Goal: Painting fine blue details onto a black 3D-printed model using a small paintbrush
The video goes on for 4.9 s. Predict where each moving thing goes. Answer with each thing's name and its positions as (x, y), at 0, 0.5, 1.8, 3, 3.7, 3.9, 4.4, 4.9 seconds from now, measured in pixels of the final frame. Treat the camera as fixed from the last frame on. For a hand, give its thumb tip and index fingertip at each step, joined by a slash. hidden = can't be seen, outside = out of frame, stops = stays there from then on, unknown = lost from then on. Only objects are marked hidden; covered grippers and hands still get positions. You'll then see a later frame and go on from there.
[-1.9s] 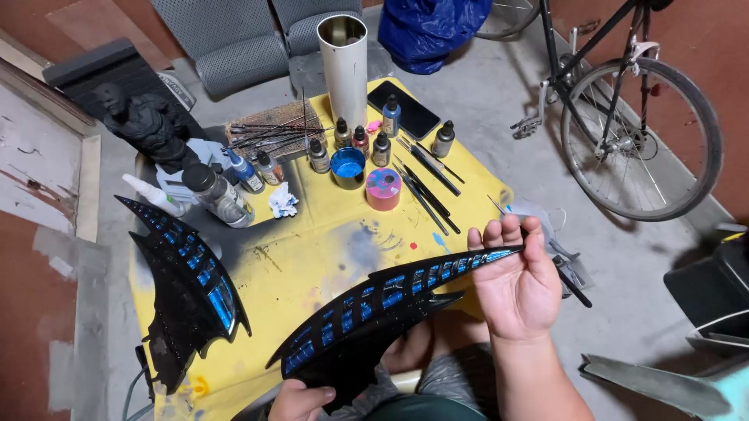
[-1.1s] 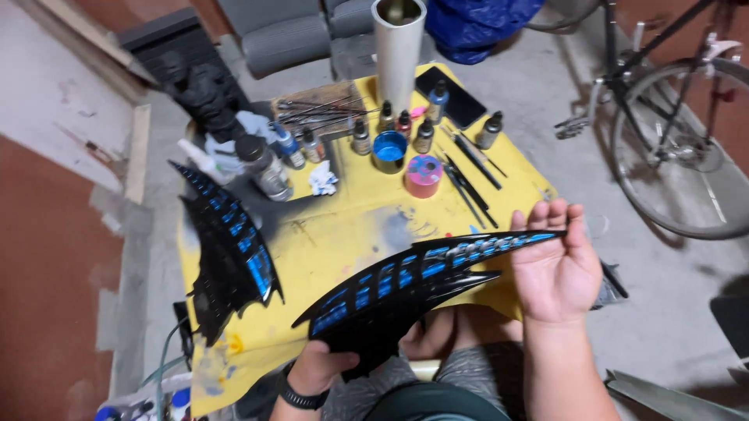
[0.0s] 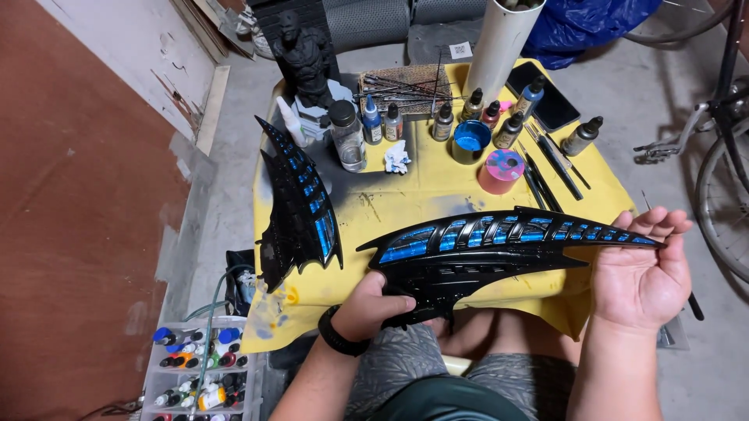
black and blue model wing: (470, 254) (472, 256) (469, 254) (462, 269) (470, 273) (469, 272) (467, 272) (464, 275)
small black-handled paintbrush: (692, 302) (693, 304) (697, 305) (701, 310) (726, 327) (724, 326) (719, 324) (730, 334)
left hand: (416, 304)/(423, 287) (413, 303)/(417, 297) (410, 299)/(410, 290) (403, 323)/(387, 315) (406, 323)/(416, 317) (410, 326)/(424, 324) (402, 325)/(396, 317) (394, 318)/(374, 309)
right hand: (672, 237)/(686, 226) (678, 240)/(692, 231) (678, 242)/(693, 230) (684, 245)/(700, 236) (711, 262)/(734, 252) (708, 263)/(732, 251) (701, 261)/(723, 250) (712, 272)/(736, 259)

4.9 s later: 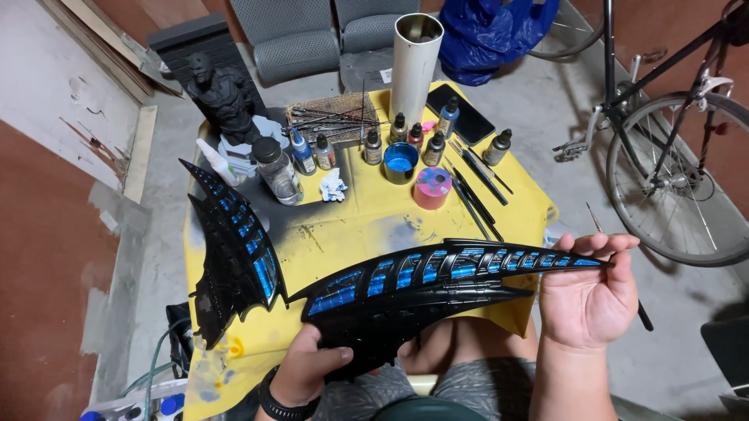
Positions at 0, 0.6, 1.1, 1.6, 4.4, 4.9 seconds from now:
black and blue model wing: (410, 295) (413, 297) (414, 303) (414, 309) outside outside
left hand: (349, 351)/(327, 344) (355, 348)/(370, 326) (358, 353)/(339, 362) (358, 356)/(359, 331) outside outside

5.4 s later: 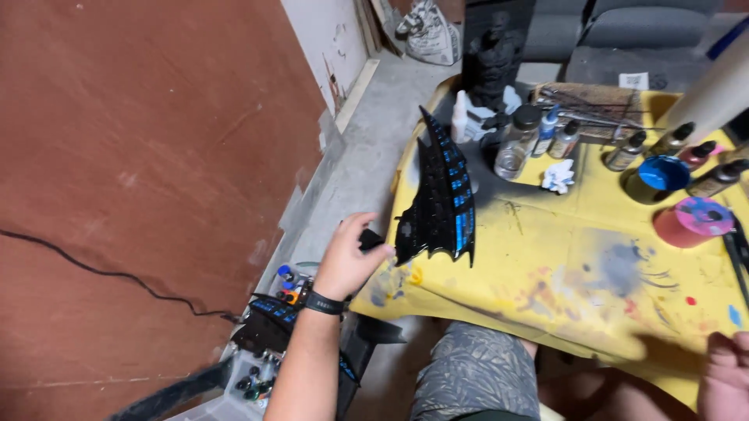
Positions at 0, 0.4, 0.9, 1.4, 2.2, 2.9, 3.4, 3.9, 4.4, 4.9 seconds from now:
black and blue model wing: (440, 199) (442, 200) (431, 219) (554, 274) (550, 289) (605, 244) (604, 239) (608, 236) (604, 245) (603, 242)
small black-handled paintbrush: hidden outside outside (697, 343) outside outside outside outside outside outside
left hand: (384, 247)/(373, 216) (431, 263)/(420, 204) (425, 290)/(409, 239) (529, 370)/(521, 330) (564, 316)/(566, 286) (611, 237)/(625, 211) (613, 230)/(626, 205) (615, 228)/(625, 200) (614, 232)/(622, 197) (620, 232)/(621, 200)
right hand: (725, 335)/(732, 325) outside outside (643, 308)/(647, 288) (717, 334)/(710, 314) outside outside outside outside outside

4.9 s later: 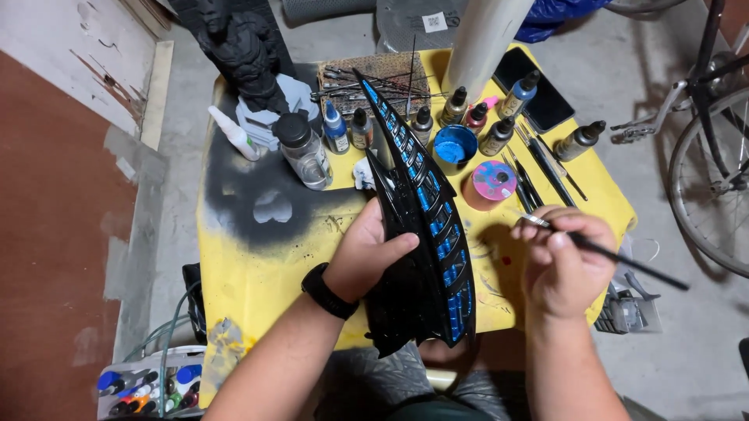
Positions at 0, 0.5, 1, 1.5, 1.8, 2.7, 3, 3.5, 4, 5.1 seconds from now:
small black-handled paintbrush: (603, 251) (528, 306) (520, 305) stops
right hand: (550, 233)/(558, 225) (481, 267)/(488, 264) (473, 264)/(479, 262) stops

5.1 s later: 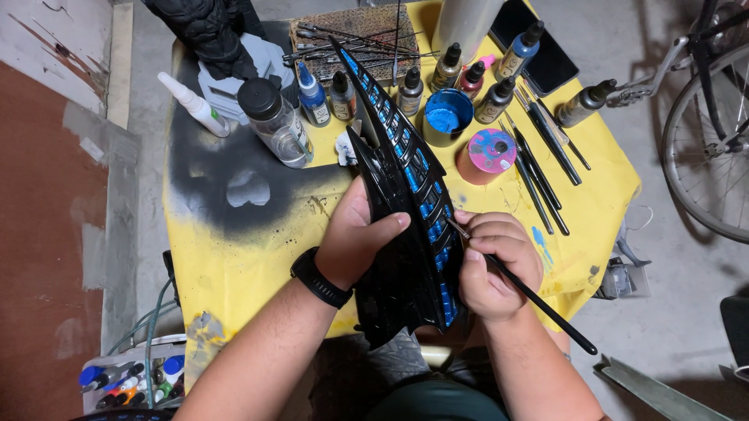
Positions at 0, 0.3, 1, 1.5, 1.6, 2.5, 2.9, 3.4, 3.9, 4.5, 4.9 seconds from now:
black and blue model wing: (407, 205) (408, 205) (413, 213) (410, 227) (411, 228) (409, 230) (409, 230) (410, 231) (413, 227) (429, 233) (428, 238)
small black-handled paintbrush: (521, 285) (524, 285) (543, 302) (518, 352) (517, 353) (510, 348) (510, 348) (516, 350) (612, 210) (584, 168) (611, 174)
left hand: (411, 212)/(401, 173) (412, 213)/(402, 174) (410, 221)/(410, 169) (401, 236)/(409, 175) (401, 236)/(408, 175) (401, 237)/(408, 176) (402, 236)/(409, 176) (403, 236)/(409, 177) (402, 224)/(404, 167) (424, 236)/(429, 187) (421, 230)/(427, 191)
right hand: (470, 244)/(474, 244) (471, 245)/(475, 244) (487, 263)/(491, 258) (476, 285)/(475, 294) (471, 287)/(473, 292) (466, 286)/(469, 286) (468, 287)/(470, 291) (472, 291)/(472, 296) (568, 182)/(563, 174) (544, 156)/(543, 149) (566, 160)/(564, 151)

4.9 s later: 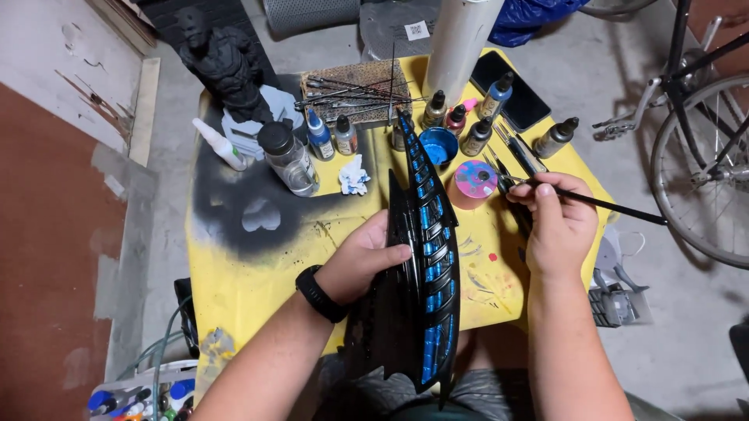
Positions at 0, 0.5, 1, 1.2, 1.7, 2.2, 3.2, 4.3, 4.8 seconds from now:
black and blue model wing: (421, 255) (415, 267) (403, 300) (393, 304) (390, 299) stops
small black-handled paintbrush: (582, 198) (589, 232) (560, 331) (534, 331) (503, 334) (501, 318) stops
left hand: (414, 247)/(419, 214) (407, 269)/(411, 215) (377, 321)/(403, 271) (388, 308)/(403, 251) (385, 291)/(393, 242) stops
right hand: (541, 186)/(539, 178) (551, 227)/(553, 217) (519, 330)/(520, 321) (490, 331)/(497, 321) (454, 318)/(464, 315) (454, 309)/(462, 307) (445, 306)/(454, 305) stops

